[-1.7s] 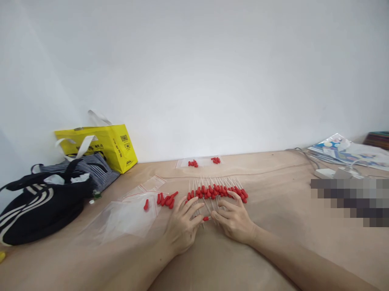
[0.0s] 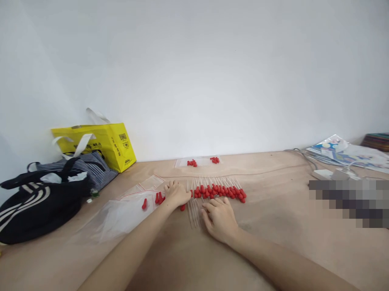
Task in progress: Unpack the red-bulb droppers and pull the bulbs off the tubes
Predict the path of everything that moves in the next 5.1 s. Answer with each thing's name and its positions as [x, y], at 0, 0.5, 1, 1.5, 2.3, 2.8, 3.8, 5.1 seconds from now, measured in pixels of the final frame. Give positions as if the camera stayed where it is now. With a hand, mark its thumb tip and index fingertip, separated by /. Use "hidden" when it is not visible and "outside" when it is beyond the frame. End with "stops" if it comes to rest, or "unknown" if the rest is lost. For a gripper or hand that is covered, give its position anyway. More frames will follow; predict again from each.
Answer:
red rubber bulb: [182, 190] [178, 186] [206, 215] [205, 222] [179, 211] hidden hidden hidden
clear dropper tube: [185, 179] [183, 175] [214, 213] [212, 221] [203, 202] hidden hidden hidden
red rubber bulb: hidden [184, 194] [184, 194] [184, 194] [184, 194] [184, 194] hidden [202, 215]
clear dropper tube: hidden [188, 184] [188, 184] [188, 184] [188, 184] [188, 184] [187, 187] [209, 214]
left hand: [190, 191]/[184, 194] [178, 187]/[177, 194] [206, 215]/[207, 216] [204, 221]/[206, 223] [189, 212]/[181, 215] [185, 196]/[186, 195] [186, 190]/[181, 196] [201, 215]/[205, 214]
right hand: [205, 210]/[204, 213] [229, 207]/[224, 206] [218, 211]/[211, 210] [219, 222]/[213, 221] [212, 208]/[205, 207] [204, 210]/[200, 215] [222, 208]/[218, 211] [214, 214]/[209, 214]

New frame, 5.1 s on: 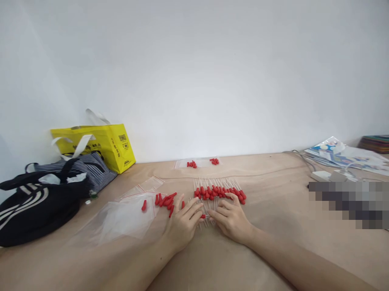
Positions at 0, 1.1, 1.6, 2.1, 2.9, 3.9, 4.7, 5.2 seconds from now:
red rubber bulb: [202, 217] [169, 204] [169, 201] hidden hidden hidden hidden hidden
clear dropper tube: [209, 216] [210, 204] [200, 209] hidden hidden hidden hidden hidden
red rubber bulb: hidden [195, 197] [195, 197] [195, 197] [189, 209] [202, 214] [171, 207] [174, 209]
clear dropper tube: hidden hidden hidden hidden [202, 199] [208, 214] [210, 209] [207, 203]
left hand: [201, 217]/[205, 216] [172, 202]/[177, 195] [176, 200]/[173, 200] [194, 192]/[191, 195] [188, 210]/[186, 212] [197, 216]/[205, 211] [179, 208]/[184, 206] [177, 207]/[180, 206]
right hand: [214, 215]/[209, 215] [220, 210]/[210, 204] [205, 208]/[203, 210] [203, 213]/[204, 213] [220, 212]/[212, 200] [214, 213]/[205, 213] [222, 209]/[215, 207] [214, 209]/[204, 207]

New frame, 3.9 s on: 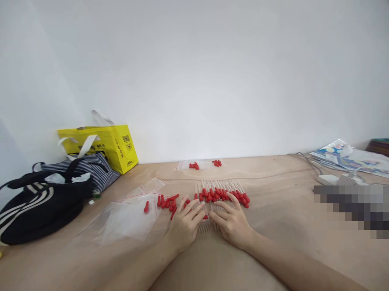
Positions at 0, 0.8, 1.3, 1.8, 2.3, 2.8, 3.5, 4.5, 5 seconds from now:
red rubber bulb: [205, 217] [174, 209] [177, 210] hidden hidden hidden hidden hidden hidden
clear dropper tube: [211, 217] [213, 211] [210, 206] hidden hidden hidden hidden hidden hidden
red rubber bulb: hidden hidden hidden hidden [207, 196] [199, 190] [204, 221] [206, 226] [196, 222]
clear dropper tube: hidden hidden hidden hidden hidden [206, 183] [214, 219] [212, 224] [211, 220]
left hand: [200, 218]/[208, 214] [182, 210]/[186, 207] [180, 208]/[182, 208] [197, 200]/[198, 201] [212, 201]/[212, 197] [196, 196]/[200, 190] [205, 228]/[207, 217] [197, 226]/[205, 227] [188, 223]/[196, 224]
right hand: [217, 216]/[208, 215] [225, 212]/[218, 210] [217, 212]/[207, 209] [205, 220]/[206, 223] [215, 221]/[215, 222] [220, 215]/[214, 211] [222, 218]/[212, 219] [220, 224]/[212, 223] [225, 218]/[219, 219]

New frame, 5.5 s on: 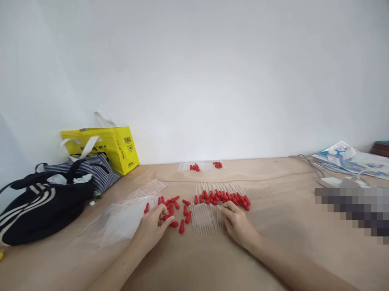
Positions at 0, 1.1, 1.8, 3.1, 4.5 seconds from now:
red rubber bulb: [196, 200] [196, 200] [192, 205] [205, 228] [202, 228]
clear dropper tube: [197, 189] [197, 189] [201, 195] [211, 228] [210, 227]
left hand: [172, 215]/[167, 218] [194, 201]/[190, 203] [188, 210]/[189, 209] [200, 228]/[202, 230] [198, 230]/[200, 232]
right hand: [225, 213]/[215, 212] [207, 231]/[210, 213] [220, 215]/[216, 203] [219, 225]/[212, 226] [222, 225]/[215, 227]

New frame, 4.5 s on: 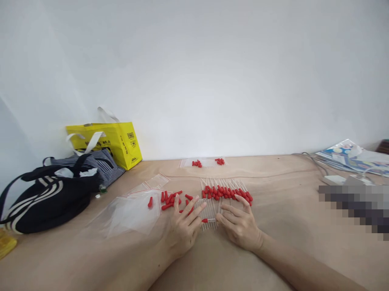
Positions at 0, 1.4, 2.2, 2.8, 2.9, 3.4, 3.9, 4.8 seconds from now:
red rubber bulb: hidden hidden [205, 185] [201, 215] [203, 217] [206, 217] [206, 223] [155, 200]
clear dropper tube: hidden hidden hidden [210, 214] [212, 216] [212, 216] [213, 222] [227, 204]
left hand: [201, 223]/[202, 225] [206, 195]/[209, 190] [205, 187]/[207, 187] [196, 217]/[197, 219] [198, 218]/[199, 221] [204, 217]/[209, 216] [198, 222]/[205, 225] [163, 201]/[160, 199]
right hand: [224, 219]/[217, 220] [213, 214]/[215, 213] [220, 213]/[219, 214] [217, 215]/[209, 208] [217, 215]/[209, 211] [219, 216]/[211, 215] [222, 219]/[216, 221] [229, 205]/[224, 205]

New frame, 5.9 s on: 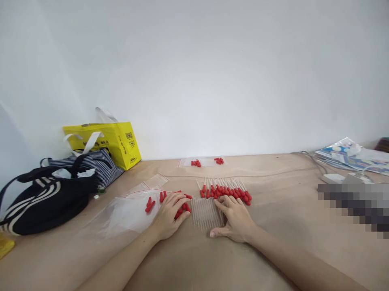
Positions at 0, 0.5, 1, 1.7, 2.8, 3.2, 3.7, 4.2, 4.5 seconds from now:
red rubber bulb: hidden hidden hidden [194, 206] [209, 218] [188, 209] [161, 200] [151, 199] hidden
clear dropper tube: hidden hidden hidden [209, 198] [215, 217] [223, 210] [226, 204] [221, 211] [220, 214]
left hand: [187, 211]/[191, 203] [203, 189]/[201, 189] [199, 188]/[196, 185] [192, 208]/[195, 209] [203, 218]/[208, 218] [190, 215]/[195, 217] [169, 198]/[166, 199] [162, 194]/[155, 201] [183, 190]/[181, 192]
right hand: [209, 235]/[213, 202] [221, 221]/[220, 205] [232, 207]/[234, 208] [228, 203]/[224, 196] [223, 217]/[213, 217] [237, 211]/[225, 210] [230, 206]/[224, 206] [228, 208]/[220, 204] [226, 209]/[219, 203]

